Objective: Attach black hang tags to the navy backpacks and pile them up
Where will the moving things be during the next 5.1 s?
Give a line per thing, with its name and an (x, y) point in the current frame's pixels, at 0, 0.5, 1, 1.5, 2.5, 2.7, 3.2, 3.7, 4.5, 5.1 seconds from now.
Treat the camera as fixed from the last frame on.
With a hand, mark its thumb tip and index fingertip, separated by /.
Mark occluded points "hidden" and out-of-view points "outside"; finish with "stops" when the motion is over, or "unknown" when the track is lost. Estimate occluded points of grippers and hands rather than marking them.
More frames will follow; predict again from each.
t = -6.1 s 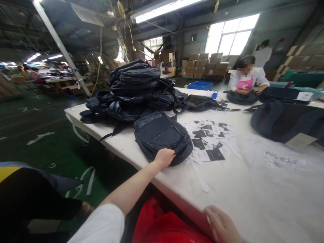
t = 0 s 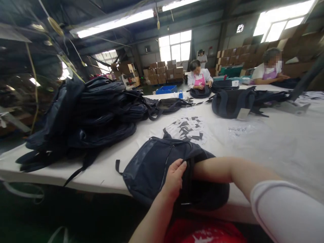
navy backpack: (165, 170) (168, 167) (163, 164) (167, 166) (170, 162) (171, 162) (169, 163) (168, 163) (164, 166) (163, 166)
left hand: (187, 163)/(188, 167) (198, 175)/(197, 182) (187, 157)/(186, 160) (190, 164)/(190, 170) (197, 175)/(196, 179) (198, 169)/(201, 165) (196, 166)/(196, 165) (196, 165)/(197, 163) (198, 165)/(198, 159) (199, 165)/(200, 160)

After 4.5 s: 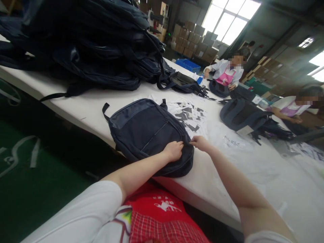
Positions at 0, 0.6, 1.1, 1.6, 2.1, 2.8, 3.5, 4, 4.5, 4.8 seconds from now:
navy backpack: (151, 136) (151, 135) (151, 135) (153, 134) (158, 141) (158, 139) (158, 139) (158, 139) (163, 141) (170, 139)
thin white tissue sheet: hidden hidden hidden hidden hidden (175, 163) (166, 173) (195, 178) (173, 200) (183, 189)
small crumpled white wad: hidden hidden hidden hidden hidden (166, 158) (162, 161) (154, 162) (157, 168) (160, 172)
left hand: (181, 150)/(184, 146) (182, 151)/(185, 148) (189, 159)/(192, 158) (187, 161)/(190, 148) (189, 163)/(190, 148) (178, 161)/(178, 160) (163, 168)/(172, 161) (155, 169)/(161, 164) (131, 149)/(133, 152) (169, 178)/(174, 166)
right hand: (190, 144)/(190, 144) (194, 148)/(193, 148) (195, 150)/(194, 150) (195, 155)/(193, 155) (192, 163)/(191, 161) (188, 156)/(185, 159) (171, 168)/(173, 175) (212, 157)/(210, 165) (172, 204)/(168, 200) (186, 180)/(181, 180)

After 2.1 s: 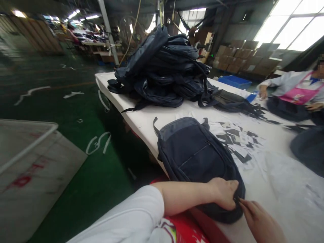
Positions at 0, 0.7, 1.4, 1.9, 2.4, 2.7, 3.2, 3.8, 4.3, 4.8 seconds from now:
navy backpack: (199, 162) (207, 163) (207, 163) (207, 163) (208, 165) (213, 164) (204, 160) (174, 147) (173, 148) (173, 143)
black and white hang tag set: hidden hidden hidden hidden hidden hidden hidden (242, 151) (255, 152) (256, 176)
thin white tissue sheet: hidden (221, 197) (208, 204) (254, 234) outside (229, 239) (209, 204) (187, 182) (187, 183) (207, 191)
small crumpled white wad: hidden (209, 185) (204, 187) (193, 185) (198, 193) (202, 199) (217, 185) (200, 169) (201, 168) (206, 167)
left hand: (239, 204)/(239, 183) (227, 197)/(224, 194) (205, 197)/(216, 192) (194, 193)/(201, 190) (175, 163)/(174, 165) (213, 213)/(218, 200) (213, 187)/(216, 193) (198, 169)/(199, 172) (200, 167)/(206, 165) (236, 182)/(230, 156)
right hand: (243, 206)/(240, 202) (241, 195)/(235, 197) (216, 201)/(217, 211) (287, 214)/(283, 225) outside/(206, 242) (235, 229)/(225, 224) (253, 200)/(250, 195) (233, 158)/(229, 154) (277, 139)/(269, 141) (280, 164)/(272, 167)

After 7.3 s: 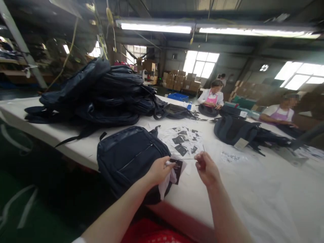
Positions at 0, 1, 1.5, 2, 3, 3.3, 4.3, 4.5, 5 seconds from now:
black and white hang tag set: (177, 169) (176, 183) (184, 204) (191, 210) (175, 199) (170, 198) (163, 201) stops
thin white tissue sheet: (166, 184) (160, 194) (166, 207) (163, 212) (155, 225) (153, 220) (148, 198) (151, 200) (154, 198)
small crumpled white wad: (168, 163) (171, 172) (179, 189) (176, 193) (169, 199) (163, 192) hidden hidden hidden
left hand: (175, 165)/(172, 169) (178, 176)/(177, 168) (187, 192)/(186, 195) (189, 199)/(189, 203) (176, 201)/(176, 204) (173, 195)/(172, 193) (169, 181)/(164, 185) (169, 180)/(164, 184) (171, 181)/(166, 183)
right hand: (203, 152)/(201, 155) (183, 174)/(183, 185) (200, 187)/(199, 191) (200, 183)/(192, 172) (180, 176)/(178, 173) (179, 175)/(175, 171) (173, 181)/(170, 182) (171, 182)/(169, 183) (174, 178)/(171, 174)

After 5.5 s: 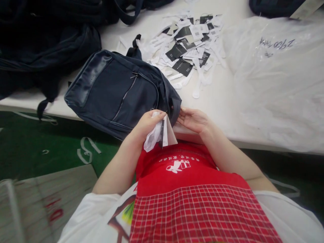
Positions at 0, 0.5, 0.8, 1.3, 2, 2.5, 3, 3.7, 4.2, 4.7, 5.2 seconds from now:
navy backpack: (123, 95) (123, 95) (123, 95) (123, 95) (123, 95) (123, 95) (123, 95) (123, 95) (121, 104) (118, 105) (117, 108)
black and white hang tag set: (168, 133) (153, 127) (166, 142) (170, 138) (172, 138) (173, 133) (171, 128) (170, 135) (192, 142) (191, 142) (185, 137)
thin white tissue sheet: (153, 137) (143, 136) (147, 144) (153, 145) (155, 147) (160, 147) (155, 163) (148, 173) (158, 152) (156, 153) (112, 155)
small crumpled white wad: hidden hidden (161, 125) (162, 125) (163, 124) (163, 123) (157, 135) (153, 151) (157, 133) (153, 134) (91, 145)
left hand: (168, 114)/(166, 116) (160, 114)/(162, 117) (172, 131)/(170, 129) (173, 128)/(168, 126) (174, 129)/(169, 126) (173, 126)/(169, 126) (164, 133)/(166, 131) (164, 150)/(161, 152) (163, 131)/(164, 129) (161, 132)/(164, 130) (98, 136)/(101, 135)
right hand: (181, 111)/(178, 106) (203, 117)/(201, 109) (198, 120)/(195, 109) (199, 123)/(196, 112) (182, 126)/(182, 139) (169, 145)/(169, 142) (171, 133)/(172, 131) (173, 136)/(173, 135) (195, 145)/(190, 137) (197, 144)/(192, 138) (191, 113)/(192, 107)

